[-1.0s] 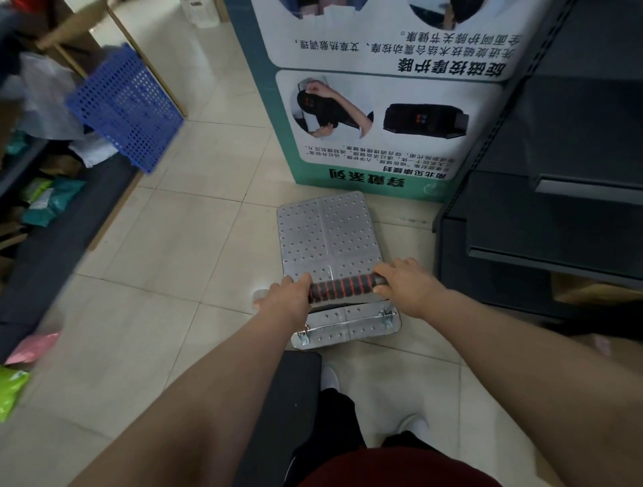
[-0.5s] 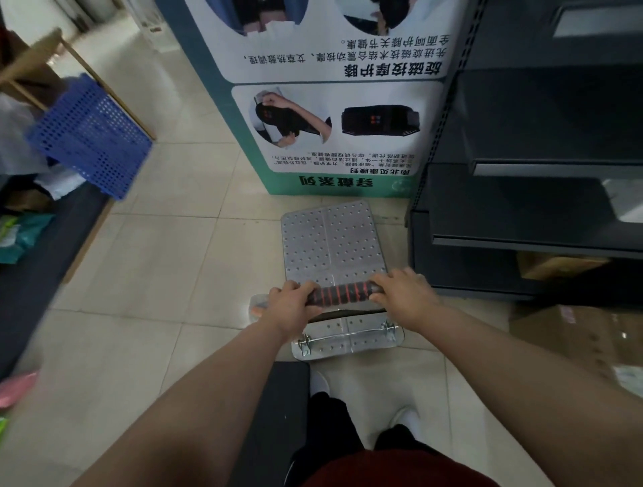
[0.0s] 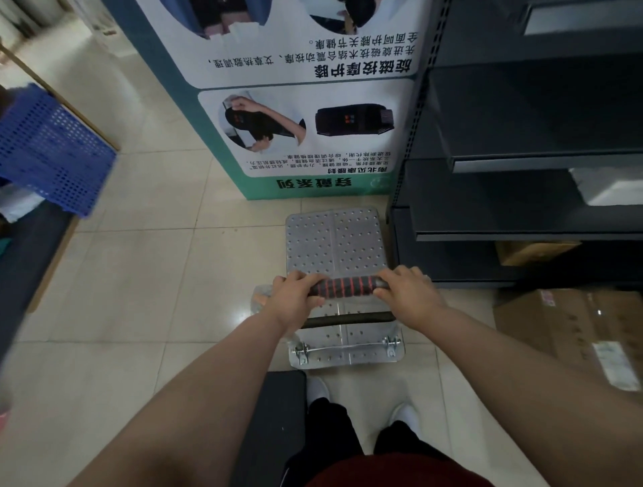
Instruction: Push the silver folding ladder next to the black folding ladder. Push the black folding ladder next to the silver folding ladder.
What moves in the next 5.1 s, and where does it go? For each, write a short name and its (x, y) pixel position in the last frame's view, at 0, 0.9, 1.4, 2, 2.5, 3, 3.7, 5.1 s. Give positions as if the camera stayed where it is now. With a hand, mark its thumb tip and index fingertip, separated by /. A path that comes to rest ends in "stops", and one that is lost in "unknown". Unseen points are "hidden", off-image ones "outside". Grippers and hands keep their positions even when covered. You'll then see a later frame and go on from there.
silver folding platform cart: (342, 284) (339, 257) (339, 254) (339, 254) (334, 265) stops
black folding platform cart: (266, 430) (266, 430) (266, 430) (266, 430) (266, 430) (266, 430) (266, 430) outside
left hand: (323, 296)/(330, 280) (318, 240)/(325, 228) (319, 224)/(325, 215) (318, 233)/(316, 202) (254, 329)/(234, 311) outside outside outside
right hand: (374, 286)/(375, 278) (366, 234)/(370, 229) (367, 221)/(370, 216) (353, 227)/(360, 200) (312, 306)/(306, 281) outside outside outside

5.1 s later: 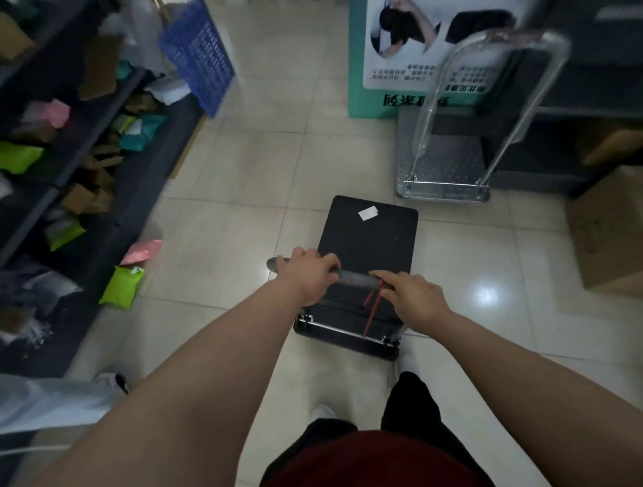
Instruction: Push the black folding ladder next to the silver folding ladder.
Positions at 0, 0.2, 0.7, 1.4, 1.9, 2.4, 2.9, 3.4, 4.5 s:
black folding platform cart: (359, 273) (356, 281) (375, 253) (383, 207) (355, 159) (360, 124) (380, 87) (369, 71) (353, 45)
left hand: (333, 271)/(335, 269) (322, 276)/(327, 274) (343, 259)/(351, 251) (347, 213)/(352, 211) (330, 160)/(338, 160) (335, 121)/(342, 123) (350, 87)/(354, 92) (344, 70)/(351, 74) (343, 42)/(349, 45)
right hand: (383, 286)/(371, 270) (376, 293)/(362, 277) (404, 264)/(392, 248) (406, 212)/(398, 207) (381, 163)/(377, 158) (382, 123)/(379, 121) (392, 89)/(387, 86) (386, 73)/(383, 70) (381, 45)/(381, 41)

